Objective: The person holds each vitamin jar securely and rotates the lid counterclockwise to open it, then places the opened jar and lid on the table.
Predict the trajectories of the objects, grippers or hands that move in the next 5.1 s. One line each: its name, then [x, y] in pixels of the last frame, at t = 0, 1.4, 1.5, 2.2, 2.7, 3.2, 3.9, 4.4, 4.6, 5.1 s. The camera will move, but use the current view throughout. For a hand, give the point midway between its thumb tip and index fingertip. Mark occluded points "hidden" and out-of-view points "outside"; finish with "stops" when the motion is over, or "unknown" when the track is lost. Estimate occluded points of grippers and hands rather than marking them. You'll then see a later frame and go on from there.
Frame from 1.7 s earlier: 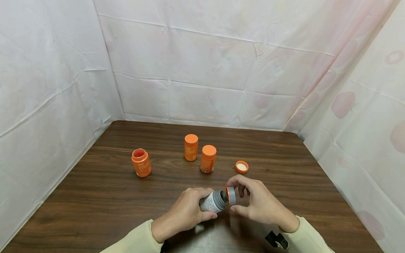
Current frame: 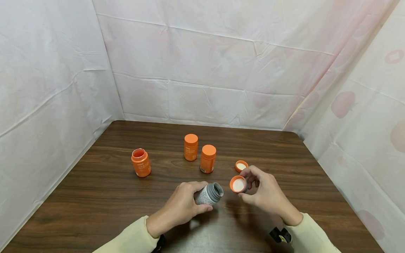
gray vitamin jar: [208, 195] [205, 190] [205, 190] [203, 189] [202, 189] [199, 187] [195, 183] [186, 180] [183, 179] [174, 178]
gray lid with orange inner rim: [239, 185] [254, 167] [255, 166] [259, 162] [258, 165] stops
left hand: [212, 201] [208, 195] stops
right hand: [240, 189] [256, 170] [256, 169] [260, 164] [260, 167] [261, 170] [257, 162] [251, 163] [249, 165] [243, 170]

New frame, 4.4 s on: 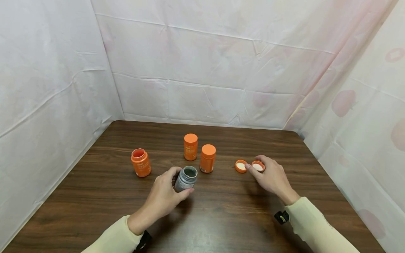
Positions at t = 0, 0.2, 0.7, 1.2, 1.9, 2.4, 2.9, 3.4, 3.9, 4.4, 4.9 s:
gray vitamin jar: [185, 180] [182, 179] [173, 178] [164, 177] [147, 177] [137, 175] [135, 178] stops
left hand: [187, 183] [184, 182] [174, 179] [165, 179] [146, 176] [135, 173] [132, 177] [133, 176] [135, 166] [153, 162] [170, 162]
right hand: [251, 163] [249, 164] [243, 170] [238, 174] [236, 178] stops

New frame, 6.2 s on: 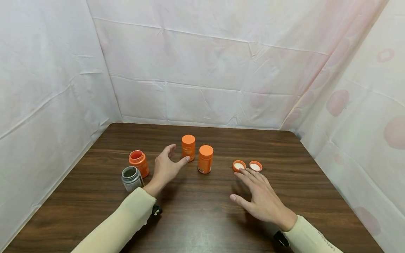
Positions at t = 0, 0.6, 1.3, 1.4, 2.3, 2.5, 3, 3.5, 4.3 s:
orange vitamin jar with orange lid: [189, 148] [189, 148] [189, 148] [188, 148] [187, 149] [186, 149] [185, 152] [186, 157] [188, 165]
left hand: [180, 152] [181, 149] [184, 148] [185, 147] [186, 147] [184, 147] [183, 150] [184, 155] [186, 164]

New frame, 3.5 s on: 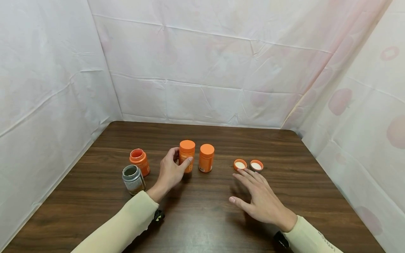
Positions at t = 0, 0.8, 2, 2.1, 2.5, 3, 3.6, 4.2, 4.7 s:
orange vitamin jar with orange lid: [187, 156] [189, 164] [195, 176] [196, 177] [199, 181] [203, 186] [207, 190] [212, 193] [214, 194]
left hand: [185, 154] [187, 163] [195, 177] [196, 178] [199, 183] [205, 188] [209, 193] [212, 197] [214, 198]

